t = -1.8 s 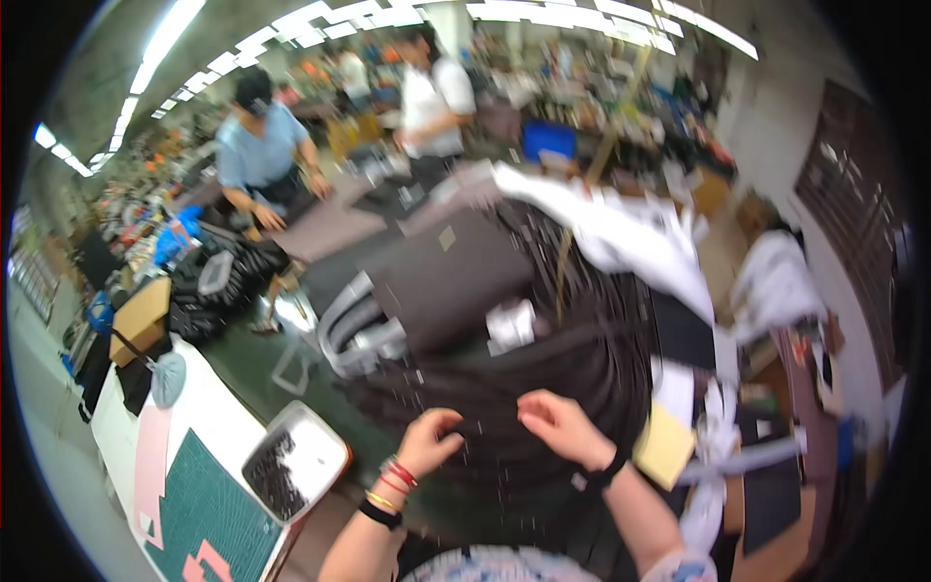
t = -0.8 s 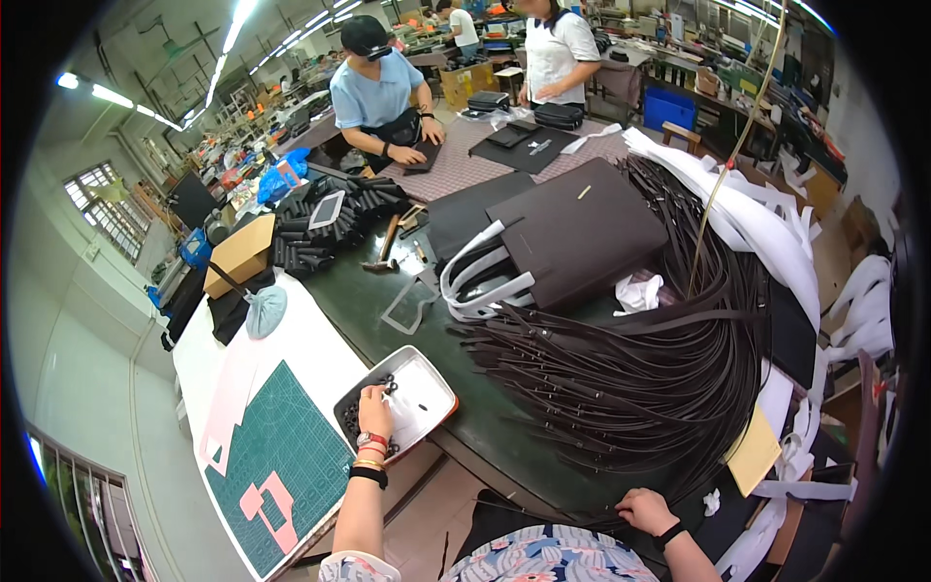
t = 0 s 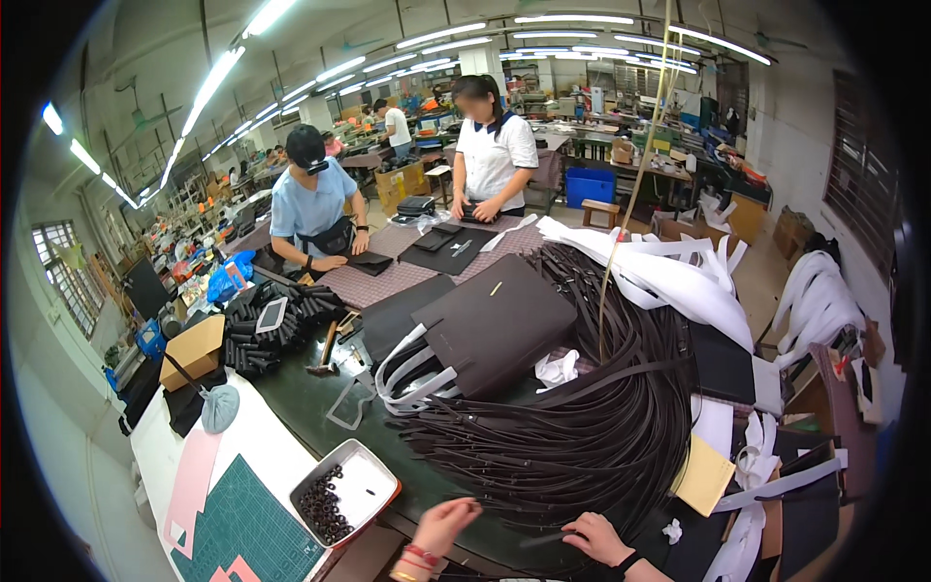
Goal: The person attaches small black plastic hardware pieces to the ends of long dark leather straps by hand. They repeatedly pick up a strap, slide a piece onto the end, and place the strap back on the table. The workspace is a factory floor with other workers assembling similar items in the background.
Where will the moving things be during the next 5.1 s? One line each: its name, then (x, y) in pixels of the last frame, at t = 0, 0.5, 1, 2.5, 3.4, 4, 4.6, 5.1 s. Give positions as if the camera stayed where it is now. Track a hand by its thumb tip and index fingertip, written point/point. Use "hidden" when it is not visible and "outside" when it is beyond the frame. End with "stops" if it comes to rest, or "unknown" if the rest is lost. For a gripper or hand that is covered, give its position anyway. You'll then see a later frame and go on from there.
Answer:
dark leather strap: (559, 535) (572, 512) (562, 521) (573, 521) (575, 538) (574, 539) (576, 535) (582, 534)
small black loop piece: (477, 503) (540, 500) (539, 513) hidden hidden hidden hidden hidden
left hand: (463, 507)/(472, 501) (532, 498)/(538, 491) (529, 512)/(535, 505) (561, 511)/(532, 490) (574, 542)/(571, 546) (574, 541)/(568, 548) (579, 539)/(575, 543) (579, 539)/(576, 545)
right hand: (568, 535)/(568, 530) (580, 520)/(584, 516) (572, 528)/(575, 525) (574, 528)/(576, 519) (579, 544)/(580, 539) (580, 543)/(577, 538) stops

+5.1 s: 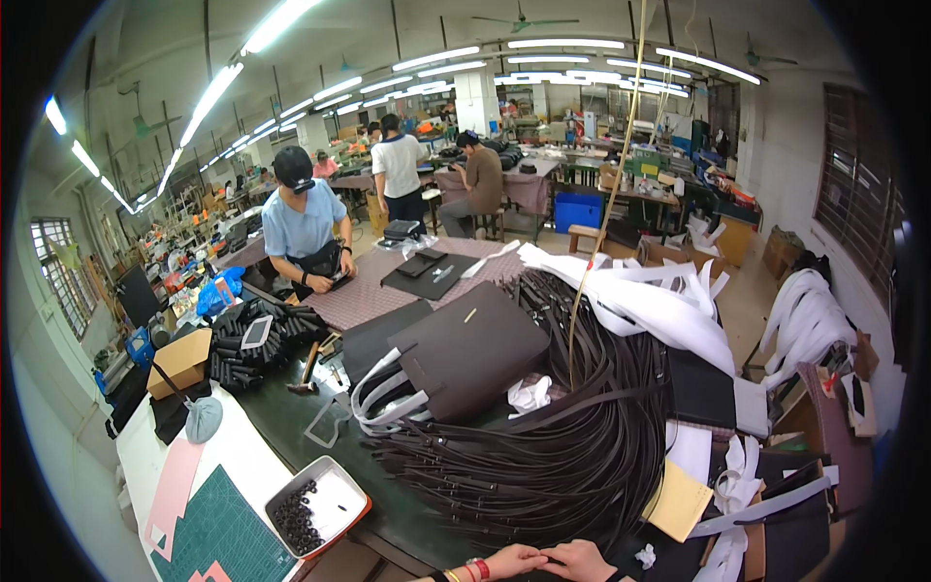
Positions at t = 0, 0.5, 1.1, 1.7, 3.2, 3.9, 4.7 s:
dark leather strap: hidden hidden outside (520, 576) (505, 542) (525, 549) (535, 564)
small black loop piece: hidden (342, 507) (342, 507) (342, 507) (499, 543) (522, 551) hidden
left hand: (545, 561)/(543, 568) (534, 563)/(529, 567) (515, 567)/(518, 562) (343, 516)/(340, 501) (497, 544)/(503, 539) (519, 555)/(518, 550) (531, 566)/(530, 571)
right hand: (543, 566)/(542, 554) (538, 568)/(539, 557) outside outside/(526, 574) (510, 559)/(514, 543) (527, 558)/(529, 546) (531, 573)/(532, 561)

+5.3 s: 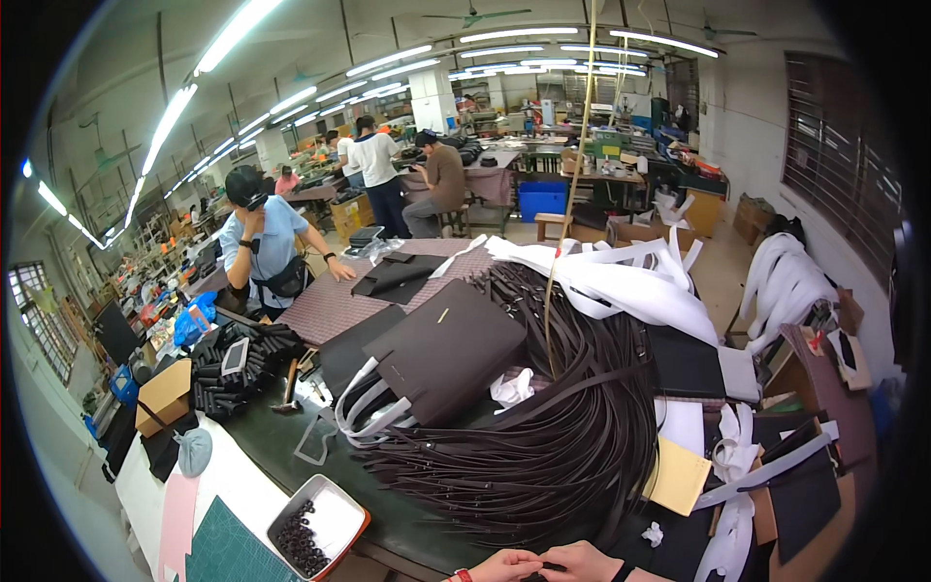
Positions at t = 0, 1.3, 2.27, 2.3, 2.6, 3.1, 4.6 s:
dark leather strap: (548, 565) (543, 535) hidden hidden hidden hidden hidden
dark leather strap: hidden hidden (546, 579) (547, 578) (530, 567) (525, 565) (518, 543)
small black loop piece: hidden hidden hidden hidden hidden (316, 540) (509, 540)
left hand: (543, 565)/(544, 570) (503, 550)/(497, 545) (494, 567)/(497, 561) (490, 563)/(494, 558) (479, 560)/(485, 552) (331, 554)/(327, 550) (487, 554)/(499, 536)
right hand: (543, 574)/(545, 567) (579, 553)/(573, 548) (560, 580)/(557, 576) (560, 579)/(557, 575) (539, 574)/(538, 569) (535, 571)/(529, 567) (526, 551)/(528, 548)

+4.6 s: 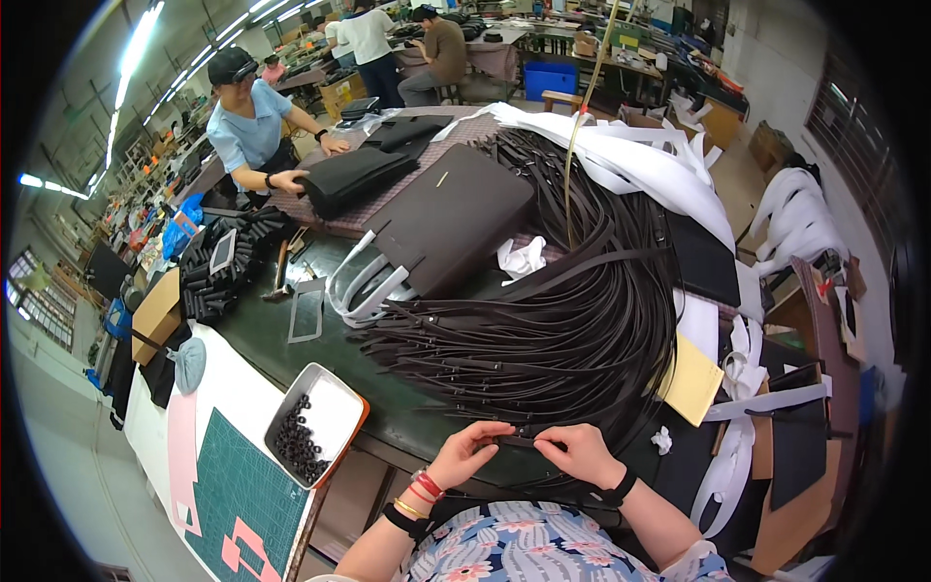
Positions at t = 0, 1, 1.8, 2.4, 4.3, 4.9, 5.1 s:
dark leather strap: (529, 436) (536, 435) (535, 443) (557, 432) (557, 443) stops
left hand: (496, 449)/(509, 427) (507, 458)/(522, 423) (529, 456)/(534, 428) (553, 455)/(556, 419) (557, 441)/(559, 448) stops
right hand: (538, 446)/(539, 443) (536, 449)/(535, 447) (537, 453)/(538, 444) (550, 438)/(542, 423) (560, 446)/(554, 435) stops

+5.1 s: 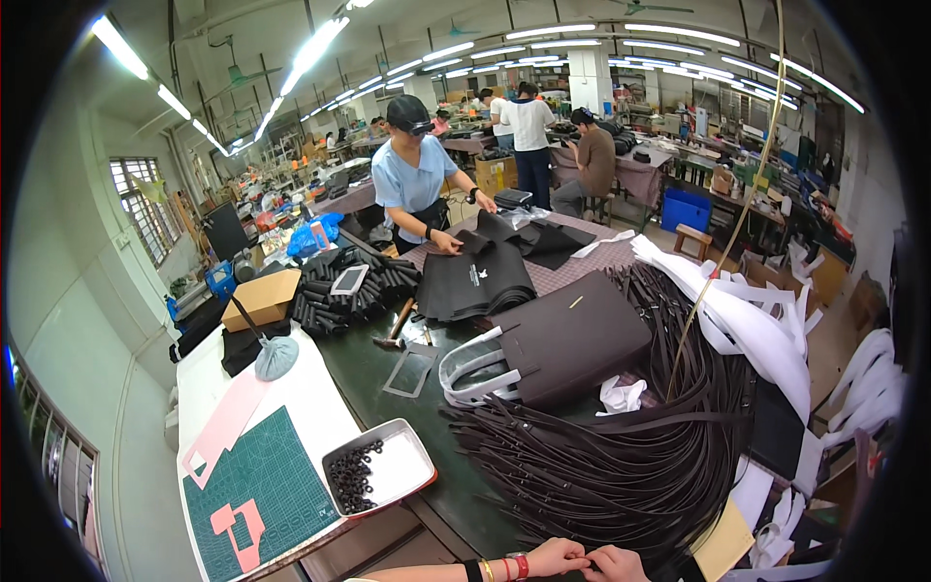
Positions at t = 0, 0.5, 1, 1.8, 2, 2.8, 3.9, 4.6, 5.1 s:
dark leather strap: (591, 563) (574, 549) hidden hidden hidden hidden hidden hidden hidden
dark leather strap: hidden hidden outside (551, 571) (547, 544) (543, 526) (564, 491) (576, 545) (586, 544)
small black loop piece: hidden hidden hidden hidden (369, 465) (522, 511) (564, 494) hidden hidden
left hand: (586, 564)/(579, 569) (569, 555)/(567, 551) (545, 555)/(535, 547) (368, 471)/(366, 469) (376, 469)/(373, 467) (514, 517)/(522, 500) (566, 498)/(568, 500) (577, 536)/(580, 548) (579, 540)/(583, 546)
right hand: (586, 570)/(591, 558) (573, 570)/(574, 555) outside (554, 578)/(557, 576) (551, 554)/(555, 551) (552, 535)/(554, 537) (570, 511)/(573, 493) (574, 551)/(578, 538) (578, 553)/(581, 540)

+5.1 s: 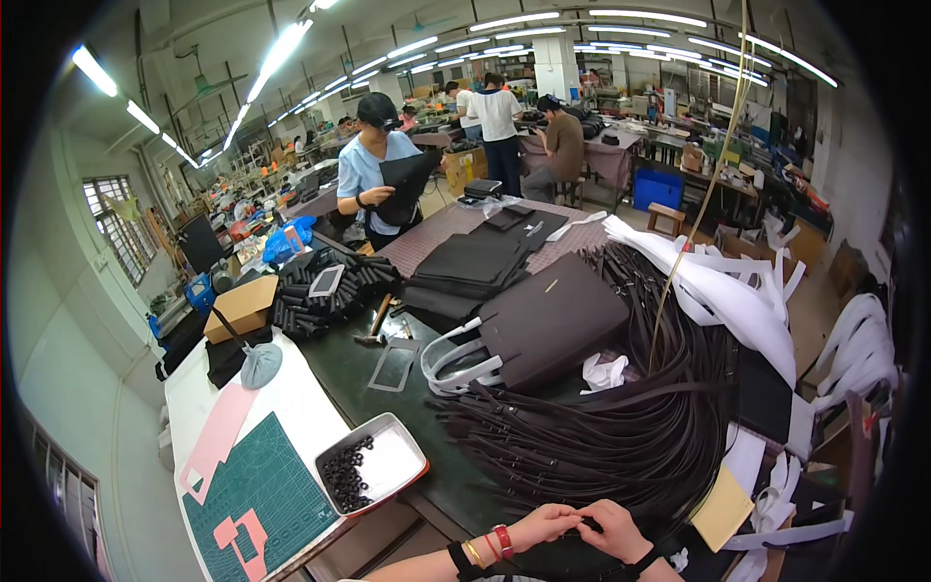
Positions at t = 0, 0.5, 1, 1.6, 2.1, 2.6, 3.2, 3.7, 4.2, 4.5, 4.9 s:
dark leather strap: hidden hidden (567, 573) (555, 559) (562, 543) (557, 534) (557, 526) (552, 532) (561, 535) (553, 544) hidden
small black loop piece: hidden hidden hidden hidden hidden (485, 500) (520, 515) (522, 525) (534, 533) hidden hidden
left hand: (578, 518)/(584, 524) (553, 518)/(553, 513) (536, 523)/(530, 518) (370, 485)/(367, 477) (367, 482)/(366, 481) (476, 503)/(474, 486) (517, 522)/(519, 504) (518, 520)/(524, 520) (531, 538)/(537, 530) (538, 548)/(542, 540) (545, 549)/(546, 544)
right hand: (579, 530)/(581, 517) (622, 520)/(625, 507) (574, 574)/(578, 575) (563, 566)/(564, 561) (564, 551)/(565, 540) (565, 543)/(570, 530) (575, 540)/(577, 529) (571, 546)/(574, 536) (574, 547)/(579, 539) (559, 556)/(562, 552) (565, 557)/(563, 547)

